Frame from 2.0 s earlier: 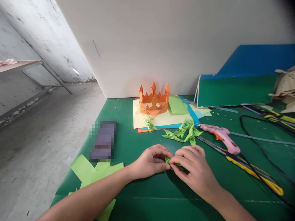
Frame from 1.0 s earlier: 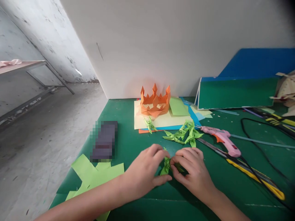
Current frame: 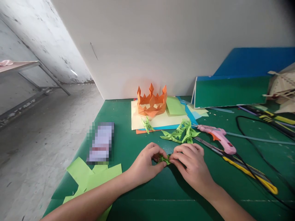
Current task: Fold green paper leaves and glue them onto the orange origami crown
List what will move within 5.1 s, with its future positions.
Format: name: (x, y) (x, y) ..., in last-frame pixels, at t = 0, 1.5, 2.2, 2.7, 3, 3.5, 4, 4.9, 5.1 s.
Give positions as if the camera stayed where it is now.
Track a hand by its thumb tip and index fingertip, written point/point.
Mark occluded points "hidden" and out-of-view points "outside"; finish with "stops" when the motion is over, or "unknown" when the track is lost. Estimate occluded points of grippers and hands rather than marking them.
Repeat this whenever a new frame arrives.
folded green paper leaf: (165, 160) (169, 158) (168, 159) (169, 158) (166, 155) (146, 130) (144, 130) (145, 128) (145, 128)
folded green paper leaf: (147, 125) (147, 125) (147, 125) (147, 125) (147, 125) (147, 125) (167, 131) (169, 151) (171, 154)
left hand: (166, 164)/(166, 159) (165, 160)/(167, 165) (165, 163)/(168, 167) (166, 160)/(167, 163) (160, 154)/(161, 156) (142, 134)/(144, 134) (145, 126)/(145, 125) (172, 153)/(168, 146) (174, 155)/(170, 150)
right hand: (173, 156)/(172, 162) (170, 163)/(169, 158) (169, 163)/(167, 158) (170, 163)/(168, 157) (172, 161)/(168, 151) (153, 136)/(149, 133) (180, 144)/(173, 133) (181, 155)/(175, 152) (181, 155)/(175, 152)

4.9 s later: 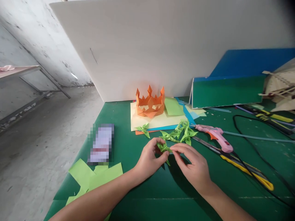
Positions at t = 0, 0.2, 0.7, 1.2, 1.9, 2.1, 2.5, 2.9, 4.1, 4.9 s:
pink hot glue gun: (215, 134) (215, 134) hidden hidden (197, 136) (197, 137) (198, 137) (197, 137) (203, 136) (207, 136)

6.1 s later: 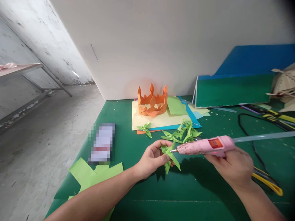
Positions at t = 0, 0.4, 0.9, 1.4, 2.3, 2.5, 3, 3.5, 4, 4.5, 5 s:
pink hot glue gun: (213, 146) (212, 146) (218, 144) (220, 151) (215, 129) (214, 130) (218, 131) stops
left hand: (172, 156)/(172, 146) (172, 157)/(171, 148) (171, 156)/(169, 149) (171, 155)/(171, 149) (172, 157)/(171, 147) (174, 157)/(171, 147) (177, 158)/(174, 148) (173, 165)/(174, 152) (176, 168)/(177, 153) (176, 164)/(177, 152) (175, 162)/(176, 157)
right hand: (204, 149)/(219, 161) (204, 148)/(220, 159) (206, 146)/(215, 150) (209, 149)/(212, 141) (218, 135)/(224, 131) (209, 137)/(214, 133) (183, 157)/(183, 159) (181, 159)/(174, 153) (181, 158)/(178, 159) (182, 157)/(181, 162) (183, 157)/(181, 161)

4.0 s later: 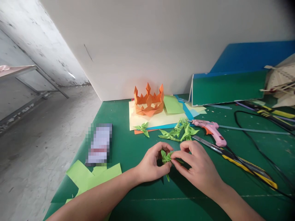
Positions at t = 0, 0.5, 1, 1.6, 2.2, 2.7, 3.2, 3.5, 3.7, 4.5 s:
left hand: (171, 167)/(172, 152) (171, 163)/(172, 151) (171, 161)/(172, 156) (171, 161)/(169, 157) (175, 161)/(170, 155) (172, 160)/(172, 157) (174, 157)/(169, 154) stops
right hand: (176, 157)/(174, 158) (177, 156)/(176, 161) (178, 156)/(176, 160) (175, 157)/(173, 157) (178, 154)/(176, 159) (177, 154)/(177, 160) (175, 158)/(174, 156) (178, 157)/(174, 154) (177, 155)/(175, 157) (178, 153)/(179, 155)

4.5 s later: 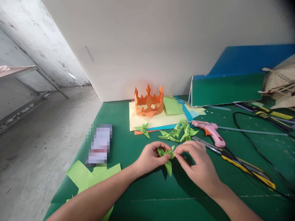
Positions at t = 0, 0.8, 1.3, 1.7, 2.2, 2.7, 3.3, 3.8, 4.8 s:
folded green paper leaf: (168, 156) (171, 161) (171, 163) (172, 164) (170, 165) (159, 156) (152, 146) (150, 131) (149, 128)
folded green paper leaf: (169, 136) (169, 136) (169, 136) (169, 136) (169, 136) (169, 136) (166, 137) (168, 133) (158, 164)
left hand: (173, 156)/(170, 151) (169, 158)/(170, 158) (169, 157)/(171, 159) (169, 159)/(170, 159) (166, 160)/(168, 162) (159, 146)/(159, 150) (153, 139)/(155, 140) (152, 133)/(150, 128) (164, 147)/(160, 146)
right hand: (178, 153)/(179, 155) (179, 154)/(177, 160) (179, 156)/(178, 164) (179, 161)/(177, 168) (173, 160)/(173, 164) (177, 148)/(173, 143) (176, 149)/(167, 145) (179, 151)/(169, 142) (184, 132)/(180, 130)

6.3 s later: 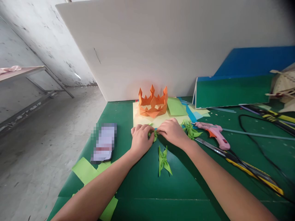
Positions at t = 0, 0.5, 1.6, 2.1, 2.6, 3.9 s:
pink hot glue gun: (215, 131) (215, 131) (215, 131) (217, 130) (234, 117) (212, 135)
folded green paper leaf: (154, 133) (153, 133) (159, 124) stops
folded green paper leaf: (164, 161) (164, 161) (164, 161) (170, 148) (169, 146) (168, 140)
left hand: (153, 133)/(154, 131) (153, 133)/(154, 131) (171, 166)/(167, 155) (165, 153)/(168, 148) (163, 153)/(175, 150) (171, 142)/(169, 135)
right hand: (158, 130)/(158, 134) (158, 130)/(159, 134) (215, 126)/(215, 123) (220, 140)/(222, 139) (235, 132)/(233, 131) (199, 144)/(213, 150)

